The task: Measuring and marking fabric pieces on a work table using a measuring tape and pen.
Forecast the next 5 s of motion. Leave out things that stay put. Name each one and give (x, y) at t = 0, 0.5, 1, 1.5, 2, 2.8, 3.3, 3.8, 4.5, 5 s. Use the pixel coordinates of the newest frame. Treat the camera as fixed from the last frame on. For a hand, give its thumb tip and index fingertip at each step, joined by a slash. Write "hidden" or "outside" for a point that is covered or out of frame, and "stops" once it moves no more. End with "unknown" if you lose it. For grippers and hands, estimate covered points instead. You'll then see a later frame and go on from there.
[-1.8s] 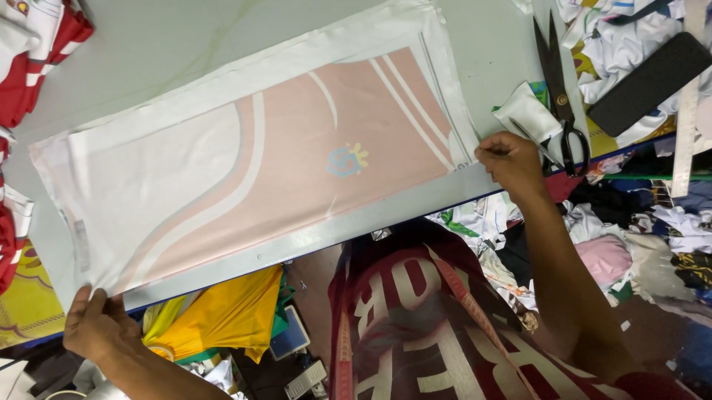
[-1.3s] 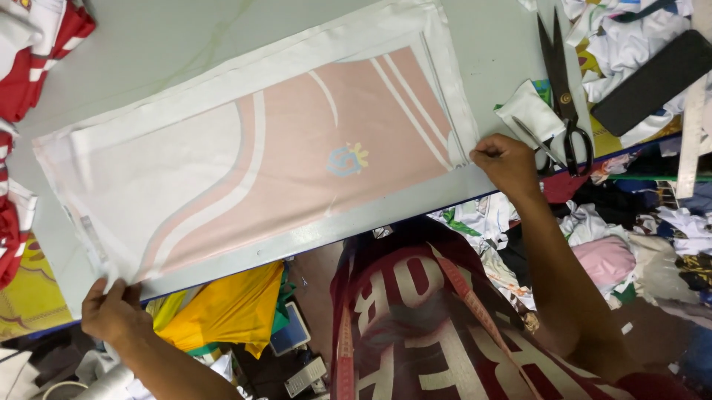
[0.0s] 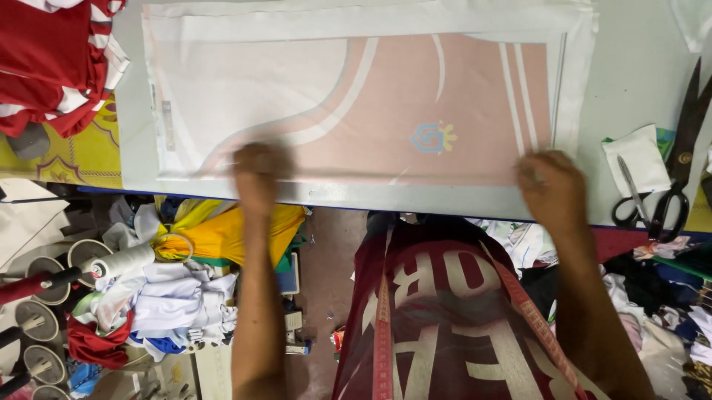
pink and white printed fabric: (362, 98) (375, 114) (367, 110) (365, 107) (365, 110) (368, 107) (369, 106) (370, 99) (374, 91) (374, 91)
left hand: (275, 161)/(275, 158) (378, 187)/(379, 180) (168, 172)/(179, 181) (171, 174)/(171, 182) (163, 169)/(165, 176) (164, 168)/(152, 177) (175, 174)/(161, 179) (186, 139)/(178, 134) (234, 68)/(205, 52) (385, 99)/(377, 90)
right hand: (516, 172)/(516, 165) (436, 186)/(425, 182) (504, 180)/(504, 164) (502, 181)/(506, 165) (505, 177)/(511, 164) (506, 178)/(513, 166) (508, 178)/(515, 166) (495, 157)/(502, 162) (555, 31)/(577, 18) unknown

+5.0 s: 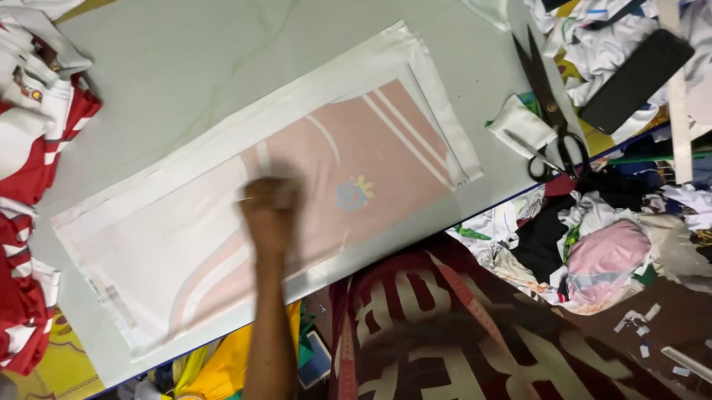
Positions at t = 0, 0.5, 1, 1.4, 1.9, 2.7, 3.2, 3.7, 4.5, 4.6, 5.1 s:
pen: (532, 150) (532, 150) (532, 150) (516, 148) (516, 169) (497, 145) (515, 193) (514, 224) (493, 217) (490, 213) (477, 178)
pink measuring tape: (473, 306) (473, 306) (473, 306) (473, 306) (473, 306) (468, 212) (460, 195) (463, 217) (441, 181) stops
left hand: (295, 189)/(284, 187) (438, 194)/(438, 195) (439, 197)/(439, 195) (442, 199)/(448, 192) (394, 305)/(396, 283) (488, 230)/(472, 224) (388, 149)/(373, 137) (476, 177)/(470, 172) (428, 131)/(418, 113) stops

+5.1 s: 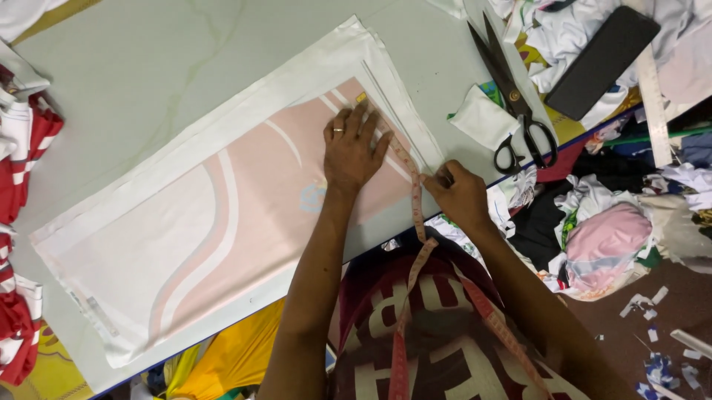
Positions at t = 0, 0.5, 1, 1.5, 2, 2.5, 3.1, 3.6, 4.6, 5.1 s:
pen: (443, 179) (437, 191) (448, 201) (449, 200) (446, 198) (445, 198) (447, 197) (415, 110) (397, 91) (392, 93)
pink measuring tape: (414, 178) (418, 183) (421, 178) (420, 176) (419, 176) (418, 176) (416, 172) (406, 166) stops
right hand: (427, 180)/(441, 182) (429, 207)/(438, 190) (437, 202)/(436, 188) (438, 202)/(437, 187) (438, 201)/(433, 179) (438, 201)/(433, 179) (439, 203)/(437, 178) (413, 116)/(407, 109) (369, 96)/(369, 89) (364, 98)/(363, 93)

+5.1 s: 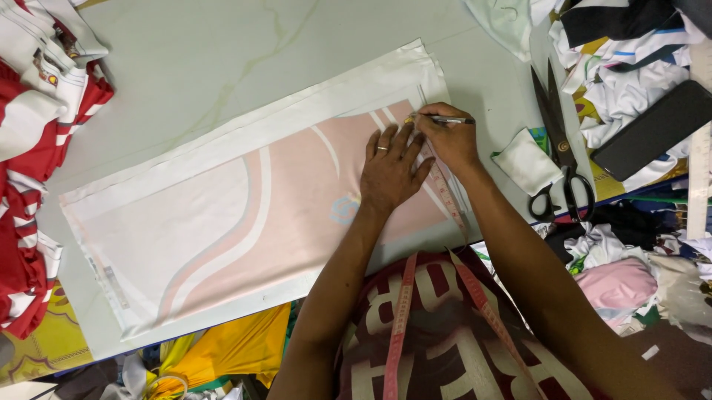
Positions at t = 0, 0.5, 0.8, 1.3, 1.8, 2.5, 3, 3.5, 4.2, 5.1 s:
pen: (445, 119) (450, 119) (449, 120) (447, 120) (451, 122) (496, 193) (495, 195) (496, 197) (496, 198) (507, 195)
pink measuring tape: (446, 197) (445, 197) (445, 197) (445, 197) (447, 198) (458, 221) (451, 231) (455, 230) stops
left hand: (432, 158)/(422, 134) (431, 159)/(422, 135) (431, 159)/(422, 135) (431, 159)/(422, 134) (432, 160)/(422, 135) (444, 180)/(438, 159) (439, 203)/(448, 194) (439, 206)/(448, 200) stops
right hand: (416, 119)/(416, 114) (421, 116)/(420, 113) (420, 117)/(417, 113) (415, 118)/(415, 114) (430, 117)/(428, 113) (470, 183)/(484, 165) (466, 186)/(483, 166) (466, 186)/(482, 168) (466, 185)/(482, 167) (497, 178)/(497, 166)

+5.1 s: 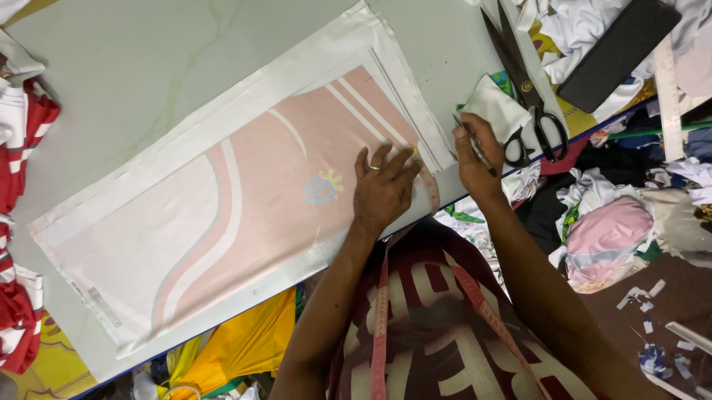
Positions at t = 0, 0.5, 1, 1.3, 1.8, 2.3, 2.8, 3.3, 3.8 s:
pen: (474, 146) (456, 152) (452, 156) (452, 157) (456, 158) (455, 159) (436, 198) (463, 173) (447, 134)
pink measuring tape: (432, 192) (432, 192) (432, 192) (431, 192) (431, 192) (431, 193) (428, 182) (445, 210) (448, 197)
left hand: (409, 172)/(418, 166) (409, 172)/(419, 165) (409, 171)/(419, 164) (409, 171)/(419, 163) (408, 171)/(419, 162) (409, 171)/(419, 162) (410, 171)/(419, 162) (419, 177)/(421, 175) (371, 160)/(368, 159)
right hand: (460, 129)/(459, 117) (436, 141)/(435, 137) (430, 146)/(428, 146) (430, 147)/(428, 146) (434, 146)/(432, 145) (435, 149)/(432, 148) (433, 194)/(437, 183) (442, 194)/(440, 179) (437, 148)/(434, 143)

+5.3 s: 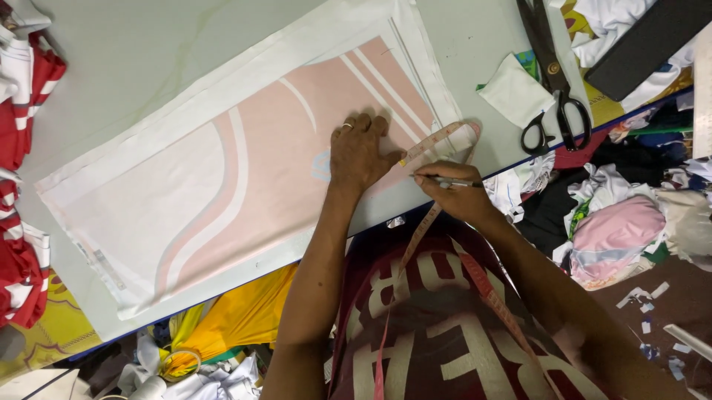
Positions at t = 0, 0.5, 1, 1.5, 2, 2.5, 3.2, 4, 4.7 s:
pen: (447, 180) (442, 184) (496, 203) (456, 180) (439, 170) (438, 166) (443, 160) (457, 154) (471, 150)
pink measuring tape: (445, 139) (443, 137) (470, 166) (377, 306) stops
left hand: (401, 156)/(382, 138) (402, 156)/(383, 138) (395, 150)/(381, 136) (396, 185)/(396, 182) stops
right hand: (417, 179)/(414, 173) (414, 181)/(412, 175) (474, 217)/(472, 213) (430, 186)/(428, 179) (416, 177)/(414, 173) (414, 170)/(412, 165) (418, 157)/(416, 151) (436, 141)/(435, 135) (453, 134)/(453, 128)

